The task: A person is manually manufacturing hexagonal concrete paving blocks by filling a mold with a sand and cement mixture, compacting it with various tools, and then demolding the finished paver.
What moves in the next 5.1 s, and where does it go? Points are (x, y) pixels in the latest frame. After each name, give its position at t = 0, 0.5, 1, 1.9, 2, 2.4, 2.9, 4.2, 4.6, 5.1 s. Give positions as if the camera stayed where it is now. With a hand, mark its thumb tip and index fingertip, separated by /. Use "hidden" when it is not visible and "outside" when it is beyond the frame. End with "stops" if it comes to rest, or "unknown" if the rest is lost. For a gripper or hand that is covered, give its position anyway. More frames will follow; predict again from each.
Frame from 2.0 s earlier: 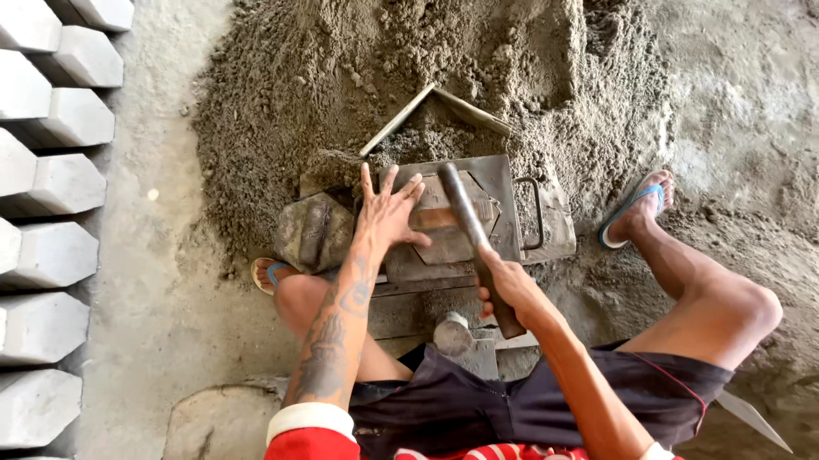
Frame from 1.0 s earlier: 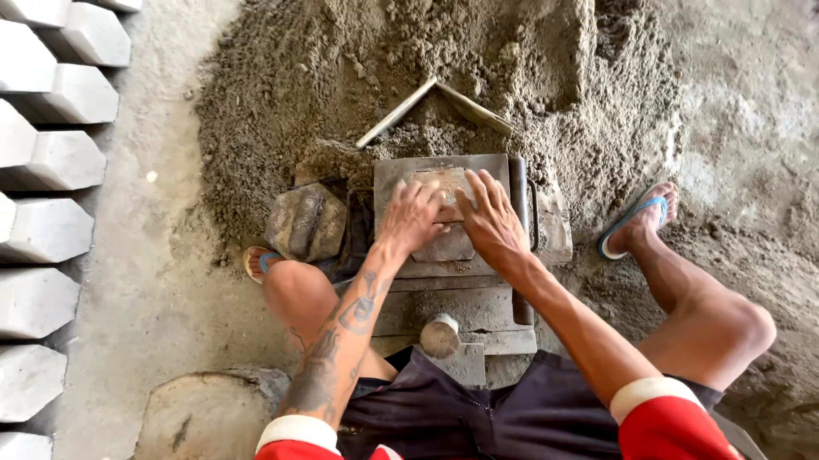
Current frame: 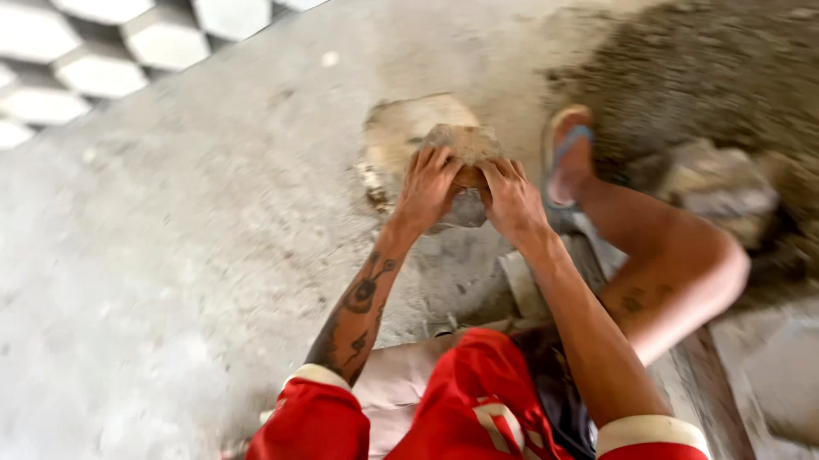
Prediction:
hexagonal press plate with orange-brown handle: (463, 176) (446, 177) hidden hidden hidden (440, 173) stops
flat rectangular metal scraper: outside outside outside outside outside outside outside outside (778, 301) outside
left hand: (462, 190)/(457, 170) (478, 188)/(479, 162) outside outside outside outside outside outside outside outside
right hand: (484, 194)/(479, 163) (475, 175)/(489, 156) outside outside outside outside outside outside outside/(797, 329) outside

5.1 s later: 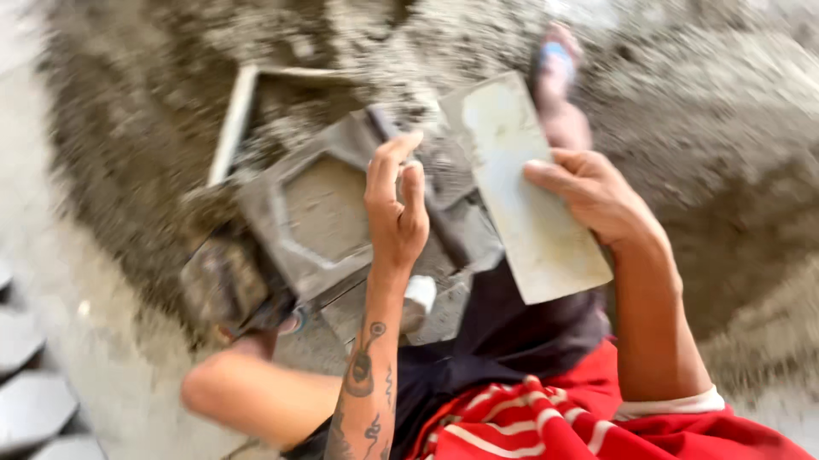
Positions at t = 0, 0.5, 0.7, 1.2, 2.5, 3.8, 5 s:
flat rectangular metal scraper: (525, 188) (673, 263) (627, 308) (587, 330) (391, 184) (393, 201) (426, 198)
left hand: (408, 162)/(417, 137) (724, 203)/(703, 199) (689, 227)/(659, 225) (673, 237)/(644, 232) (296, 229)/(278, 199) (358, 199)/(347, 203) (257, 224)/(240, 195)
right hand: (518, 174)/(519, 185) (673, 268)/(654, 267) (627, 315)/(624, 312) (575, 313)/(572, 309) (412, 198)/(415, 180) (403, 205)/(423, 206) (438, 185)/(459, 208)

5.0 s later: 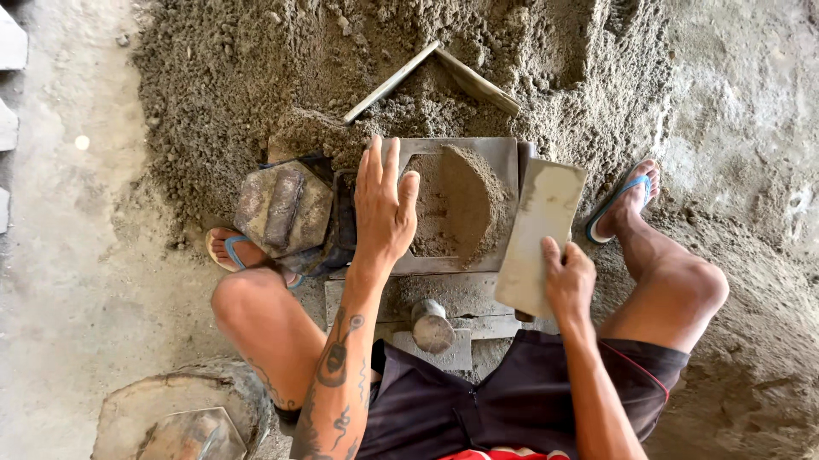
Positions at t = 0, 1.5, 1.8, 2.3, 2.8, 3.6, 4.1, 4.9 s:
flat rectangular metal scraper: (540, 238) (466, 213) (484, 217) (572, 220) (706, 430) (695, 421) stops
left hand: (414, 173)/(395, 137) (412, 186)/(401, 152) (415, 186)/(401, 152) (625, 200)/(590, 144) (791, 364)/(750, 333) (778, 289)/(756, 269) (499, 193)/(485, 152) (301, 217)/(264, 207)
right hand: (543, 232)/(544, 262) (478, 215)/(481, 236) (491, 220)/(496, 244) (567, 247)/(556, 242) (733, 428)/(714, 450) (792, 326)/(757, 302) (525, 202)/(509, 169) (284, 193)/(264, 190)

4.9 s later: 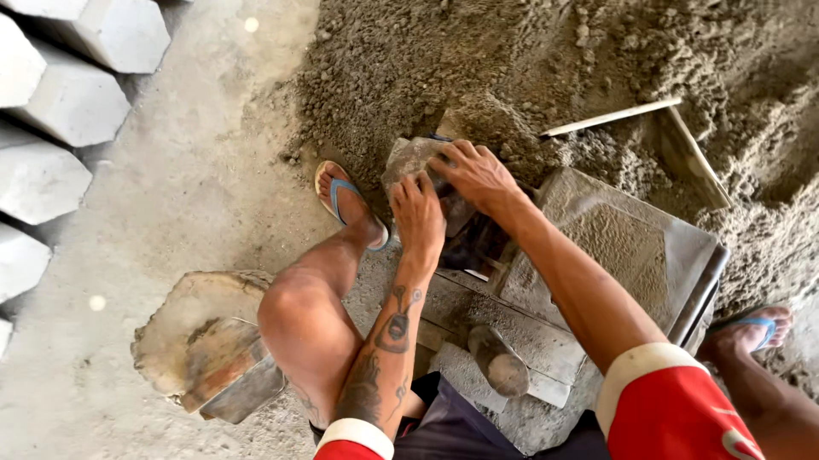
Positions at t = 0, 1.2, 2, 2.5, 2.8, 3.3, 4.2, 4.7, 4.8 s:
metal tamping rod: (695, 300) (695, 300) (695, 300) (664, 327) (705, 356) (642, 312) (641, 318) (647, 378) (610, 405)
hexagonal press plate with dark handle: (429, 179) (627, 270) (619, 264) (628, 274) stops
left hand: (443, 201)/(419, 176) (598, 285)/(631, 258) (587, 280)/(615, 255) (567, 232)/(545, 188) (564, 236)/(580, 192) (559, 255)/(577, 216) (551, 282)/(579, 223) (550, 273)/(571, 213) (549, 275)/(580, 215)
right hand: (450, 174)/(433, 162) (626, 299)/(647, 264) (606, 293)/(624, 258) (687, 346)/(659, 354) (703, 375)/(649, 395) (656, 320)/(614, 357) (658, 348)/(620, 379) (658, 394)/(617, 459) (622, 423)/outside

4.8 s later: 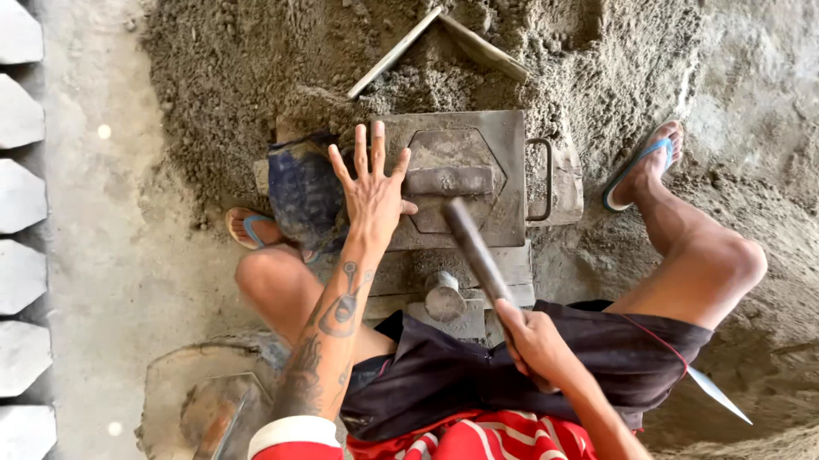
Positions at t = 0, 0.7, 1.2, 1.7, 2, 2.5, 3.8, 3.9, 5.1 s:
metal tamping rod: (495, 287) (470, 214) (445, 208) (489, 210) (489, 239) (465, 230) (577, 175) (578, 168) (576, 177)
hexagonal press plate with dark handle: (450, 180) (450, 180) (450, 180) (450, 180) (450, 180) (450, 180) (450, 180) (450, 180) (463, 315)
square steel mold with hexagonal cavity: (450, 180) (450, 180) (450, 180) (450, 180) (450, 180) (450, 180) (450, 180) (450, 180) (461, 307)
left hand: (419, 210)/(410, 150) (424, 209)/(408, 153) (429, 222)/(404, 155) (431, 219)/(406, 154) (426, 221)/(409, 160) (423, 218)/(408, 158) (420, 197)/(395, 158) (333, 155)/(337, 166) (360, 288)/(366, 309)
right hand: (505, 297)/(516, 343) (478, 215)/(468, 261) (451, 218)/(445, 262) (493, 228)/(480, 273) (488, 237)/(478, 306) (472, 233)/(464, 277) (565, 208)/(580, 229) (573, 189)/(592, 190) (541, 259)/(539, 272)

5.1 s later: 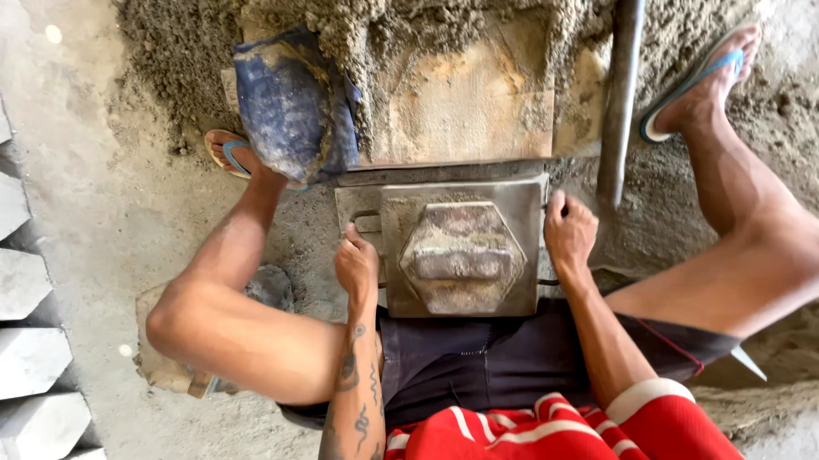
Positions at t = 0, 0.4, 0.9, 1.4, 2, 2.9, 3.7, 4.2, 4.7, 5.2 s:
hexagonal press plate with dark handle: (462, 261) (463, 258) (463, 258) (460, 254) (424, 235) (272, 100) (266, 94) (266, 94) hidden hidden
square steel mold with hexagonal cavity: (462, 248) (453, 219) (447, 198) (447, 198) (447, 198) (447, 198) (447, 198) hidden hidden hidden
fresh hexagonal concrete paver: hidden (459, 256) (459, 256) (459, 256) (459, 256) (459, 256) (454, 242) (387, 242) hidden hidden
left hand: (350, 225)/(357, 247) (369, 202)/(373, 217) (438, 220)/(429, 202) (458, 271)/(459, 245) (429, 255)/(424, 222) (280, 123)/(262, 108) (357, 202)/(406, 181) (128, 192)/(263, 89) unknown
right hand: (557, 196)/(553, 211) (526, 196)/(527, 205) (506, 218)/(504, 202) (480, 279)/(468, 247) (445, 241)/(427, 218) (310, 102)/(288, 86) (552, 195)/(497, 180) outside/(458, 0) unknown

